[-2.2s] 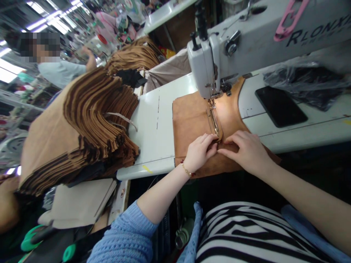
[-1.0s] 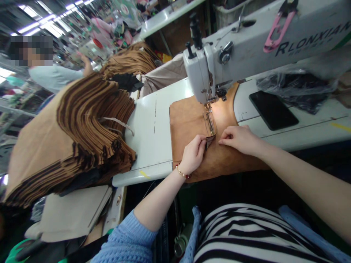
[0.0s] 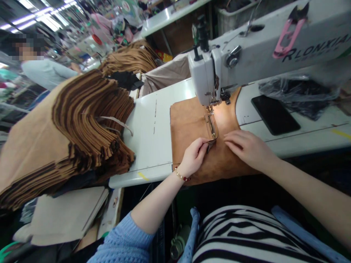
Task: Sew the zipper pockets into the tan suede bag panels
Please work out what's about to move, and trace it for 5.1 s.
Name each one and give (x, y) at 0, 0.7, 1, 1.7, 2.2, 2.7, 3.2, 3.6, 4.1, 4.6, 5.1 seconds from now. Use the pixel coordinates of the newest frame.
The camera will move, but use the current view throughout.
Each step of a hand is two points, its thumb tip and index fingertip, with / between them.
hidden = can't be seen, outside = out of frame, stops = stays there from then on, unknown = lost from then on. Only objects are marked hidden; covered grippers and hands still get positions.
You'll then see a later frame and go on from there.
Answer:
tan suede panel with zipper: (215, 137) (214, 138) (214, 138) (215, 139) (217, 140) (215, 141) (218, 145) (213, 141) (213, 141) (211, 141) (216, 140)
left hand: (208, 145)/(211, 145) (217, 151)/(218, 148) (217, 151)/(218, 148) (207, 161)/(221, 154) (210, 161)/(223, 152) (209, 161)/(221, 154) (209, 163)/(224, 152) (200, 157)/(212, 148) (178, 165)/(184, 143) (177, 164)/(184, 143) (215, 134)/(214, 121)
right hand: (226, 145)/(220, 142) (222, 150)/(219, 148) (224, 151)/(222, 151) (231, 159)/(223, 155) (271, 159)/(272, 161) (265, 133)/(247, 132) (259, 153)/(254, 153) (237, 162)/(223, 154) (240, 165)/(226, 155) (237, 164)/(223, 155) (235, 162)/(221, 153)

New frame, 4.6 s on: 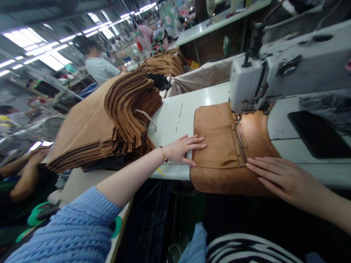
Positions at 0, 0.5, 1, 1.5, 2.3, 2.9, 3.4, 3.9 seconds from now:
tan suede panel with zipper: (237, 149) (242, 149) (241, 147) (237, 146) (235, 134) (234, 128) stops
left hand: (197, 166)/(206, 146) (242, 143)/(243, 130) (239, 140)/(242, 129) (235, 135)/(241, 130) (226, 137)/(239, 132) (224, 130)/(236, 124) (224, 129)/(236, 123) (223, 127)/(236, 122)
right hand: (264, 180)/(249, 167) (263, 178)/(248, 165) (261, 172)/(245, 161) (255, 158)/(243, 149) (249, 141)/(238, 134) (252, 132)/(242, 126) (252, 131)/(242, 125) (252, 130)/(242, 123)

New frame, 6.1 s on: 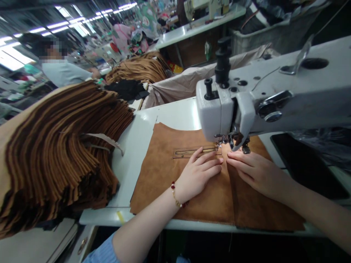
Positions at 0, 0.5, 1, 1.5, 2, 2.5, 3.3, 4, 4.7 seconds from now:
tan suede panel with zipper: (217, 177) (218, 178) (218, 177) (216, 173) (216, 168) (213, 167) (211, 167) (211, 165) (212, 164)
left hand: (216, 172)/(222, 169) (216, 172)/(223, 167) (215, 176)/(223, 168) (215, 173)/(223, 165) (214, 167)/(223, 160) (218, 169)/(225, 169) (212, 179)/(223, 170) (218, 179)/(226, 167) (212, 185)/(226, 179)
right hand: (239, 169)/(227, 161) (237, 169)/(223, 162) (238, 168)/(220, 160) (235, 164)/(219, 156) (235, 159)/(220, 152) (238, 174)/(224, 165) (240, 183)/(223, 172) (242, 197)/(226, 185) (248, 212)/(227, 201)

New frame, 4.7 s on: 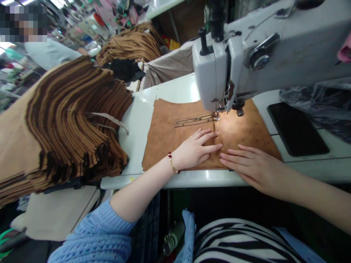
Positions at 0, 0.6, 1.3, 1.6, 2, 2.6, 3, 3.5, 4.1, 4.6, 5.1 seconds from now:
tan suede panel with zipper: (210, 134) (209, 135) (207, 135) (201, 136) (198, 136) (200, 134) (200, 136) (204, 134) stops
small black label: hidden hidden hidden hidden hidden hidden outside (227, 155) (225, 149) (231, 150) (234, 149)
left hand: (209, 152)/(222, 146) (210, 158)/(223, 152) (211, 160)/(224, 154) (210, 158)/(223, 153) (207, 157)/(223, 153) (207, 157)/(223, 153) (210, 158)/(223, 153) stops
right hand: (239, 170)/(221, 162) (241, 163)/(224, 154) (250, 172)/(229, 167) (344, 98)/(336, 99) (304, 102)/(304, 99) (317, 97)/(316, 102) (350, 100)/(350, 93) (245, 149)/(244, 146) (236, 163)/(224, 158) (229, 154)/(237, 153) (235, 151)/(237, 149)

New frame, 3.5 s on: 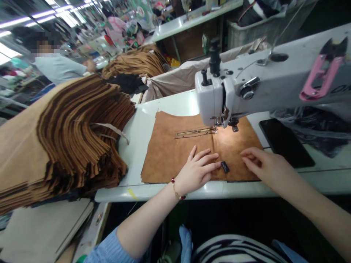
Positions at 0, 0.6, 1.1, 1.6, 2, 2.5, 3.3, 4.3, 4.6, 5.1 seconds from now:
small black label: (225, 167) (223, 161) (229, 162) (232, 160) (231, 162) (230, 161) (229, 165) (226, 165) (225, 165) (223, 161)
left hand: (211, 171)/(221, 166) (211, 171)/(222, 165) (211, 170)/(223, 165) (211, 171)/(222, 164) (211, 170)/(226, 162) (211, 171)/(225, 162) (211, 172)/(226, 165) (208, 167)/(218, 156) (208, 166)/(217, 156) (209, 168)/(221, 161)
right hand: (241, 160)/(240, 158) (234, 174)/(223, 169) (227, 166)/(234, 165) (233, 163)/(234, 160) (231, 162)/(230, 161) (230, 163)/(231, 161) (235, 165)/(235, 163) (241, 174)/(228, 171) (243, 175)/(226, 173) (238, 171)/(223, 167)

